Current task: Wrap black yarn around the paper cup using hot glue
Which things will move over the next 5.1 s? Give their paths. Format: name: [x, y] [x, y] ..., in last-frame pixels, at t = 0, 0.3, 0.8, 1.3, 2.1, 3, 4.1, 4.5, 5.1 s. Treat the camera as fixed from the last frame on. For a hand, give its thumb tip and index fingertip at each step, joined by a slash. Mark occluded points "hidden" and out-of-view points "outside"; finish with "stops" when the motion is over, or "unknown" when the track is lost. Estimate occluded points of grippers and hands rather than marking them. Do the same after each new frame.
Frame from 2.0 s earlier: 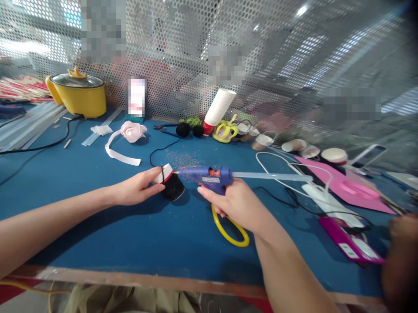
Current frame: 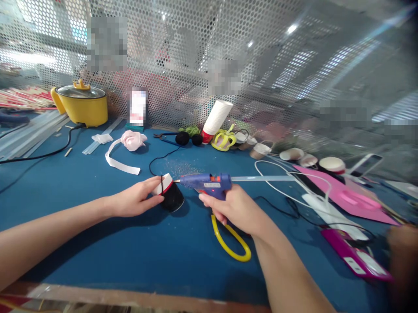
paper cup wrapped in black yarn: [170, 193] [171, 194] [170, 193] [169, 194] [167, 182] [169, 196] [177, 205] stops
blue hot glue gun: [209, 183] [209, 183] [210, 186] [203, 195] [217, 166] [210, 178] stops
black yarn strand: [150, 165] [150, 166] [150, 165] [150, 164] [152, 161] [161, 164] [169, 164] [168, 164] [172, 164]
left hand: [165, 196]/[164, 198] [164, 196]/[166, 195] [164, 196]/[167, 195] [164, 195]/[163, 197] [162, 186]/[158, 187] [164, 205]/[171, 201] [168, 210]/[181, 200] stops
right hand: [199, 195]/[210, 207] [199, 195]/[208, 204] [199, 198]/[205, 205] [194, 207]/[199, 213] [207, 176]/[210, 179] [162, 190]/[169, 198] [183, 180]/[182, 183] [184, 179]/[183, 190] [186, 178]/[185, 188]

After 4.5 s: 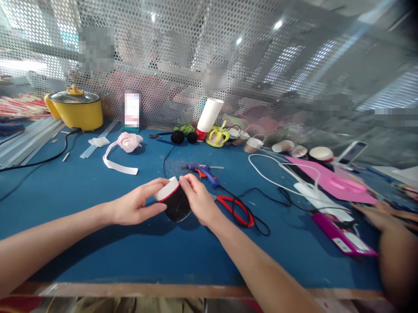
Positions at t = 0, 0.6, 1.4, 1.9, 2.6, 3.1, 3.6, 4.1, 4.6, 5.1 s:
paper cup wrapped in black yarn: [174, 200] [174, 199] [179, 192] [176, 193] [177, 188] [178, 194] [176, 196] [181, 202] [178, 196] [171, 192]
blue hot glue gun: [206, 173] [206, 173] [206, 173] [206, 173] [206, 173] [206, 173] [206, 173] [204, 173] [203, 174] [209, 156]
right hand: [180, 176]/[180, 186] [182, 174]/[182, 184] [181, 172]/[182, 179] [180, 172]/[183, 180] [186, 169]/[184, 176] [183, 173]/[182, 177] [179, 177]/[180, 183] [159, 165]/[164, 167] [201, 166]/[204, 170] [203, 171]/[204, 165]

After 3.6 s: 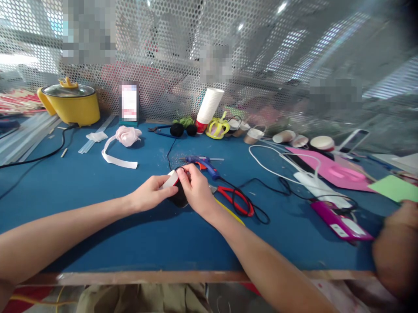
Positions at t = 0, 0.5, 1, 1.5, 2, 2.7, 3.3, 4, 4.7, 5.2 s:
paper cup wrapped in black yarn: [176, 189] [182, 194] [179, 188] [172, 185] [168, 181] stops
blue hot glue gun: [205, 164] [204, 165] [203, 166] [209, 148] [202, 177] [199, 183] [200, 184] [203, 179] [205, 178] [205, 175]
black yarn strand: [168, 156] [169, 162] [158, 159] stops
left hand: [178, 189]/[180, 191] [180, 195]/[179, 199] [175, 189]/[172, 195] [168, 186]/[166, 192] [165, 182]/[165, 185] [164, 182]/[160, 187] [164, 183]/[157, 188] stops
right hand: [179, 170]/[180, 175] [159, 157]/[164, 160] [201, 158]/[204, 162] [204, 163]/[204, 157] [193, 187]/[197, 196] [192, 193]/[196, 201] [193, 193]/[199, 204] [195, 190]/[197, 197] [196, 187]/[202, 198] [196, 185]/[204, 197]

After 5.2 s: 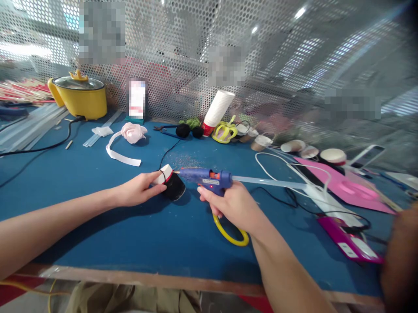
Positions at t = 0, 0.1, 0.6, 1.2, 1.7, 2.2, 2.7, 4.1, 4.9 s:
blue hot glue gun: [210, 179] [209, 177] [210, 180] [210, 180] [211, 181] [211, 181] [206, 189] [216, 170] [203, 164]
left hand: [168, 186]/[160, 190] [167, 186]/[160, 190] [167, 187]/[158, 191] [167, 188]/[156, 191] [167, 189]/[156, 192] [167, 188]/[156, 191] [167, 187]/[156, 191] [166, 187]/[159, 189] [166, 194]/[168, 193]
right hand: [199, 188]/[207, 202] [199, 188]/[207, 202] [199, 189]/[208, 204] [200, 190]/[207, 204] [200, 192]/[207, 205] [200, 191]/[206, 204] [197, 198]/[203, 210] [205, 181]/[205, 181] [199, 159]/[203, 163]

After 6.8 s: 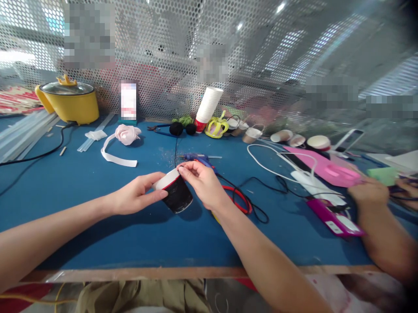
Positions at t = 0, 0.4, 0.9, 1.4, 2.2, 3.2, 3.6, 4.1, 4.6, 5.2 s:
paper cup wrapped in black yarn: [175, 191] [176, 191] [171, 189] [165, 189] [169, 189] [186, 169] [174, 176] [174, 182] [170, 186] [178, 187]
black yarn strand: [175, 156] [174, 155] [174, 155] [175, 155] [172, 156] [181, 143] [181, 146] [187, 150] [187, 151] [173, 160]
left hand: [168, 192]/[172, 189] [167, 192]/[173, 188] [170, 196]/[168, 190] [168, 189]/[166, 190] [166, 182]/[170, 180] [239, 258]/[250, 238] [177, 179]/[172, 175] [174, 184]/[173, 183] [175, 183]/[171, 186] [175, 189]/[176, 190]
right hand: [179, 167]/[179, 169] [179, 166]/[180, 174] [177, 169]/[179, 175] [173, 174]/[173, 178] [176, 168]/[177, 175] [197, 147]/[198, 155] [181, 161]/[183, 165] [180, 167]/[181, 171] [177, 172]/[177, 175] [163, 153]/[166, 156]

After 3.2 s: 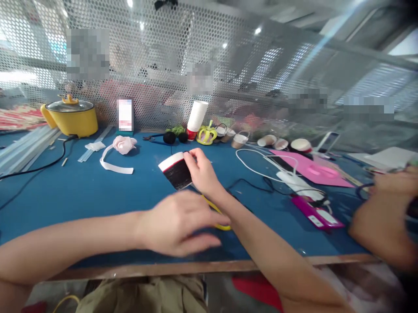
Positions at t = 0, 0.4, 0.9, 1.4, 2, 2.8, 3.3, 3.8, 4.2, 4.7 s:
paper cup wrapped in black yarn: [176, 171] [166, 178] [167, 184] [164, 188] [171, 189] [171, 189] [165, 183] stops
blue hot glue gun: [191, 164] [191, 164] [191, 164] [191, 164] [191, 164] [194, 165] [196, 158] [191, 175] [189, 176] [189, 178]
black yarn strand: [171, 150] [171, 152] [177, 156] [177, 156] [165, 165] [152, 167] [154, 165] [156, 162] stops
left hand: [216, 238]/[227, 223] [169, 180]/[165, 178] [167, 185]/[167, 185] [167, 185]/[164, 188] [168, 190]/[169, 192] [167, 190]/[165, 194] [163, 184]/[163, 186] [160, 181]/[158, 185] stops
right hand: [185, 152]/[186, 159] [172, 165]/[174, 168] [172, 170]/[173, 174] [169, 175]/[170, 178] [156, 158]/[159, 161] [196, 173]/[195, 169] [190, 171]/[189, 170] [186, 183]/[191, 189] [185, 185]/[185, 188] [185, 186]/[184, 186]

